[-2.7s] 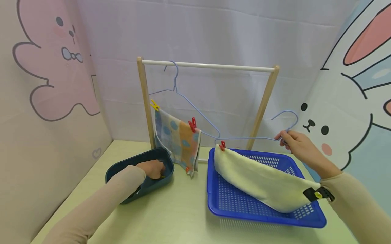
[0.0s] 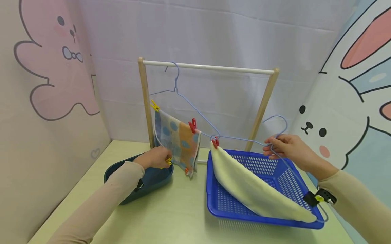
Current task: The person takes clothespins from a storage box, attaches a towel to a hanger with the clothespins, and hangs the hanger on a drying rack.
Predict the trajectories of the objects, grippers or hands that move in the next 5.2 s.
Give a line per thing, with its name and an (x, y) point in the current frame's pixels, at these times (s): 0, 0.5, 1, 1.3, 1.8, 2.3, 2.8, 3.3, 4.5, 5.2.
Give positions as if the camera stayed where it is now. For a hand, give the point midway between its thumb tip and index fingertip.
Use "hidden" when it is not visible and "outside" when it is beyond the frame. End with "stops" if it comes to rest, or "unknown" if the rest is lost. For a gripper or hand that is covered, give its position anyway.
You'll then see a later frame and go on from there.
light blue wire hanger: (269, 146) (268, 146) (266, 141) (263, 141) (261, 140) (264, 133) (263, 127) (260, 127) (258, 129) (257, 129)
pale yellow towel: (255, 191) (254, 191) (252, 188) (250, 188) (250, 190) (251, 184) (248, 179) (247, 180) (244, 179) (243, 177)
yellow clothespin: (169, 163) (179, 159) (200, 159) (211, 161) (227, 161) (234, 162) (241, 165) (248, 169) (267, 183) (274, 187)
red clothespin: (216, 143) (216, 141) (214, 136) (211, 136) (211, 135) (212, 126) (212, 118) (211, 120) (210, 123) (209, 123)
left hand: (167, 166) (178, 163) (200, 164) (211, 166) (227, 165) (234, 167) (241, 170) (249, 173) (267, 187) (274, 192)
right hand: (267, 142) (267, 141) (265, 137) (261, 137) (259, 136) (261, 128) (261, 123) (258, 123) (256, 125) (256, 125)

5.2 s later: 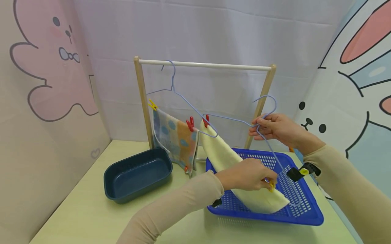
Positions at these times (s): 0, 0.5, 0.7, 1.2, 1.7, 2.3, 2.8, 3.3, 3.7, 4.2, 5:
light blue wire hanger: (255, 127) (256, 127) (257, 126) (258, 127) (259, 128) (261, 129) (260, 131) (260, 130) (260, 132) (262, 130) (257, 121)
pale yellow towel: (241, 175) (241, 175) (241, 175) (242, 174) (248, 180) (249, 178) (252, 175) (252, 177) (252, 178) (252, 178) (248, 171)
yellow clothespin: (272, 185) (271, 186) (272, 187) (274, 186) (278, 185) (283, 185) (288, 179) (287, 181) (288, 181) (290, 181) (284, 170)
left hand: (272, 190) (272, 192) (272, 192) (273, 189) (255, 164) (237, 131) (234, 123) (236, 125) (237, 129) (238, 128) (233, 119)
right hand: (253, 123) (254, 123) (255, 123) (257, 124) (257, 125) (259, 125) (260, 128) (260, 127) (260, 128) (261, 128) (267, 133)

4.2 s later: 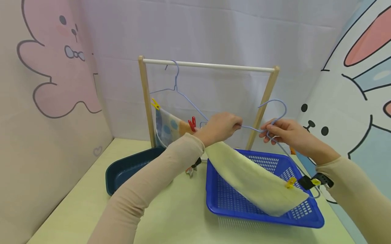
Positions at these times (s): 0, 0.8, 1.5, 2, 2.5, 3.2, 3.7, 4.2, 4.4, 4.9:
light blue wire hanger: (264, 131) (259, 122) (248, 104) (244, 95) (238, 90) (234, 87) (233, 87) (231, 92) (231, 93) (230, 95)
pale yellow towel: (254, 179) (249, 171) (244, 158) (241, 151) (237, 146) (235, 143) (236, 143) (236, 147) (236, 148) (236, 150)
yellow clothespin: (291, 182) (285, 172) (277, 153) (272, 143) (266, 136) (263, 131) (262, 131) (261, 134) stops
red clothespin: hidden hidden hidden (191, 100) (185, 99) (183, 96) (182, 97) (183, 101) (183, 103) (184, 105)
left hand: (240, 129) (235, 119) (225, 104) (221, 97) (215, 94) (213, 90) (212, 91) (209, 96) (209, 97) (209, 100)
right hand: (263, 129) (269, 134) (274, 133) (273, 125) (268, 117) (265, 112) (263, 111) (262, 114) (262, 115) (262, 117)

